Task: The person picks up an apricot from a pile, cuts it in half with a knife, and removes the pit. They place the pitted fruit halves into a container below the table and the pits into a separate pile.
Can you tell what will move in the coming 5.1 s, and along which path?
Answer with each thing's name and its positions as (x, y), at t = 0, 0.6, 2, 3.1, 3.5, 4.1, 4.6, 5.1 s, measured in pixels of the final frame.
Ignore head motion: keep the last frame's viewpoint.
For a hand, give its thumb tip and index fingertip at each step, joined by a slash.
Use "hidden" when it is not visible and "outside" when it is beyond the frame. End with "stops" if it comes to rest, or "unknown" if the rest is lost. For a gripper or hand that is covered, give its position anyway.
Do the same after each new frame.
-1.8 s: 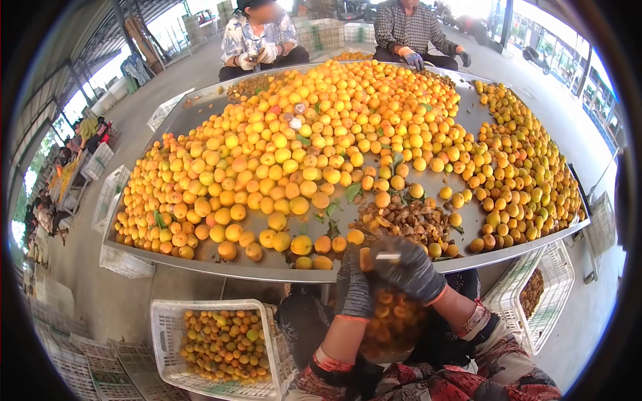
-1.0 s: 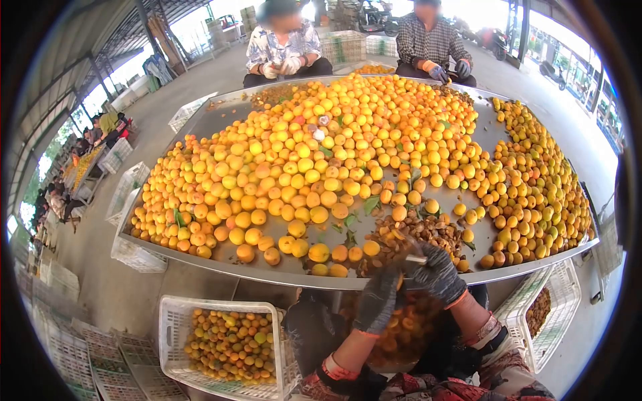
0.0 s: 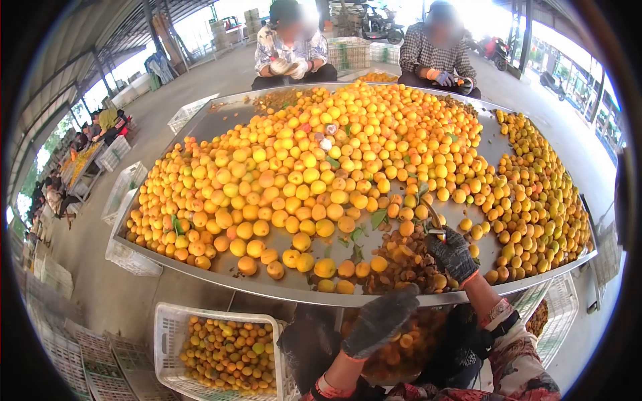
curved knife with red handle: (435, 230) (404, 185) (361, 241) (382, 299) (379, 291) (376, 288) (384, 282) (376, 285)
orange apricot: hidden hidden (343, 266) (359, 297) (359, 286) (359, 277) stops
left hand: (408, 309)/(412, 291) (348, 278)/(351, 268) (354, 276)/(336, 256) (357, 306)/(358, 279) (355, 293)/(357, 274) (353, 281)/(351, 270) (357, 279)/(352, 262) (354, 282)/(353, 272)
right hand: (429, 241)/(429, 236) (398, 194)/(399, 193) (358, 264)/(353, 257) (385, 321)/(378, 299) (383, 318)/(376, 301) (374, 313)/(375, 289) (392, 308)/(388, 291) (381, 310)/(378, 283)

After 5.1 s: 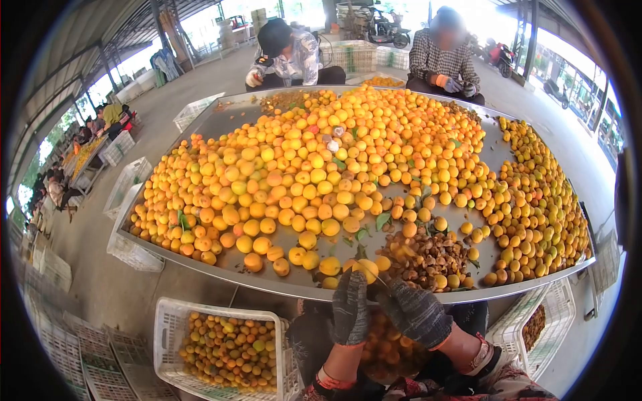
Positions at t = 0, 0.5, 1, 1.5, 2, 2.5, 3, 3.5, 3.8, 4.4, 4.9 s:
curved knife with red handle: (381, 282) (390, 279) (381, 283) (417, 280) (418, 270) (476, 280) (491, 309) (491, 311) (482, 327) (487, 312) (505, 309)
orange apricot: (365, 271) (374, 274) (366, 272) (352, 272) (388, 281) (456, 291) (474, 318) (466, 324) (451, 337) (410, 334) (420, 344)
left hand: (360, 279)/(358, 269) (380, 283)/(371, 265) (362, 276)/(360, 269) (355, 277)/(360, 271) (367, 283)/(373, 276) (428, 326)/(432, 304) (432, 345)/(437, 321) (457, 346)/(458, 313) (445, 345)/(434, 311) (404, 338)/(407, 312) (409, 329)/(422, 326)
right hand: (385, 306)/(383, 280) (398, 308)/(384, 292) (390, 304)/(384, 283) (409, 294)/(402, 278) (391, 298)/(396, 266) (466, 298)/(462, 282) (484, 321)/(477, 306) (484, 325)/(475, 311) (478, 342)/(465, 324) (477, 323)/(472, 311) (497, 311)/(486, 307)

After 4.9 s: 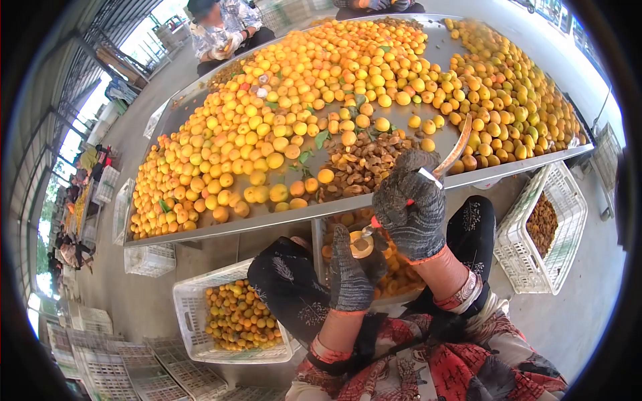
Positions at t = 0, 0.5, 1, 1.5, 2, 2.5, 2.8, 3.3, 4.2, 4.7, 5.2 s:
curved knife with red handle: (429, 177) (409, 171) (417, 153) (392, 233) (428, 230) (466, 202) (469, 212) (479, 202) (456, 212) (465, 209) (456, 207)
orange apricot: (360, 244) (369, 247) (361, 236) (384, 233) (402, 246) (415, 257) hidden hidden hidden hidden hidden
left hand: (338, 227)/(360, 223) (358, 232)/(358, 226) (342, 216)/(359, 216) (371, 216)/(395, 222) (442, 272)/(443, 257) (418, 249)/(422, 245) (405, 247)/(405, 241) (307, 231)/(329, 225) (390, 247)/(384, 233) (384, 241)/(381, 232) (315, 237)/(313, 233)
right hand: (416, 180)/(402, 179) (401, 170)/(391, 166) (403, 159)/(394, 160) (400, 253)/(388, 238) (424, 242)/(418, 230) (457, 213)/(449, 207) (462, 222)/(457, 210) (479, 215)/(469, 196) (456, 226)/(449, 202) (462, 219)/(456, 203) (453, 218)/(447, 206)

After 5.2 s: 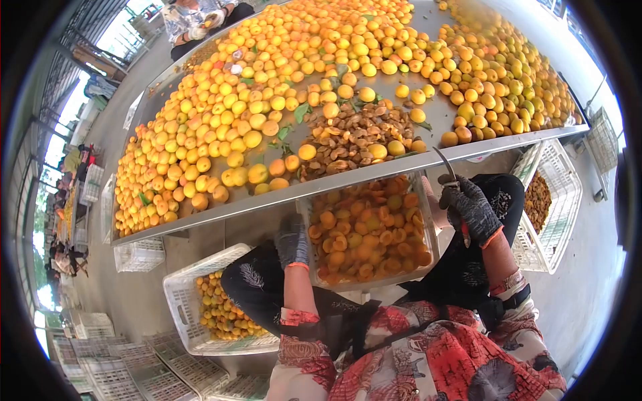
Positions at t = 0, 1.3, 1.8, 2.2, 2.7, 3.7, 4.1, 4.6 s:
curved knife with red handle: (452, 183) (435, 183) (365, 100) (306, 91) (274, 109) (288, 132) stops
orange apricot: hidden hidden hidden hidden (263, 120) (255, 133) (259, 135) (266, 139)
left hand: (300, 218)/(298, 214) (319, 211)/(321, 204) (238, 151)/(251, 144) (232, 148)/(249, 140) (247, 141)/(254, 136) (246, 141)/(261, 129) (256, 139)/(263, 133) (252, 144)/(273, 137)
right hand: (449, 195)/(442, 182) (435, 197)/(428, 178) (367, 106)/(360, 100) (301, 101)/(303, 94) (264, 126)/(269, 113) (295, 146)/(289, 125) (294, 148)/(290, 126) (296, 151)/(291, 132)

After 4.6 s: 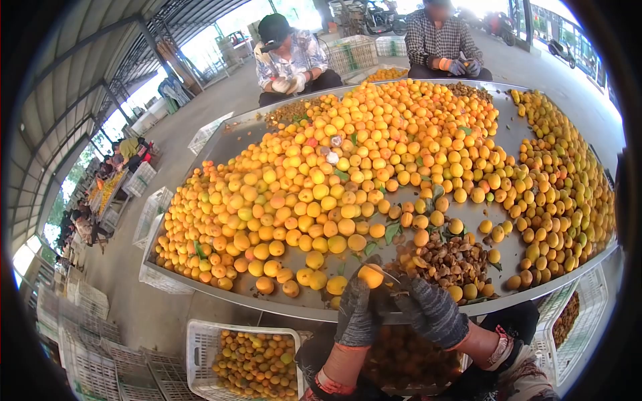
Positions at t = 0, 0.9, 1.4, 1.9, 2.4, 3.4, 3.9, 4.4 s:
curved knife with red handle: (397, 286) (403, 275) (393, 280) (394, 280) (395, 283) (414, 293) (411, 292) (437, 290)
orange apricot: (370, 276) (388, 274) (385, 270) (388, 277) (378, 272) (404, 299) (393, 294) (380, 288)
left hand: (359, 281)/(374, 270) (389, 282)/(384, 265) (385, 275)/(391, 272) (390, 281)/(387, 278) (376, 276)/(375, 268) (396, 298)/(400, 293) (382, 285)/(398, 281) (374, 286)/(378, 276)
right hand: (402, 304)/(404, 288) (402, 303)/(400, 282) (401, 303)/(392, 285) (402, 309)/(388, 293) (396, 310)/(391, 287) (409, 308)/(409, 282) (403, 307)/(405, 282) (415, 316)/(417, 292)

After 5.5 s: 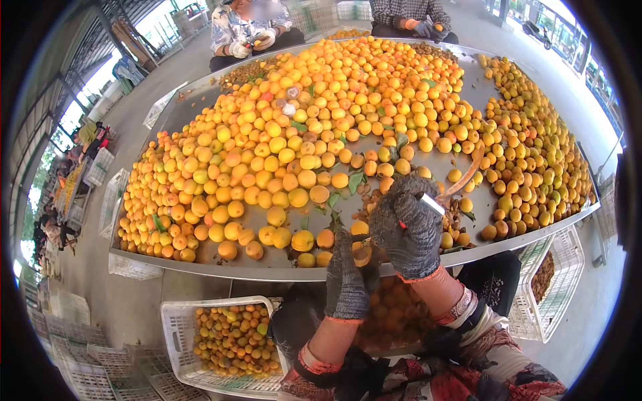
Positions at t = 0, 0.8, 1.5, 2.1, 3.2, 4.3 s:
curved knife with red handle: (431, 204) (446, 208) (455, 211) (444, 217) (473, 211) (433, 195)
orange apricot: (361, 253) (367, 255) (383, 240) (369, 242) (362, 257) (355, 249)
left hand: (355, 241)/(356, 232) (364, 260)/(357, 244) (378, 239)/(370, 228) (368, 241)/(368, 232) (346, 247)/(358, 236) (348, 243)/(352, 235)
right hand: (402, 201)/(399, 191) (421, 205)/(416, 196) (416, 210)/(415, 203) (411, 217)/(409, 206) (447, 195)/(440, 189) (410, 183)/(409, 183)

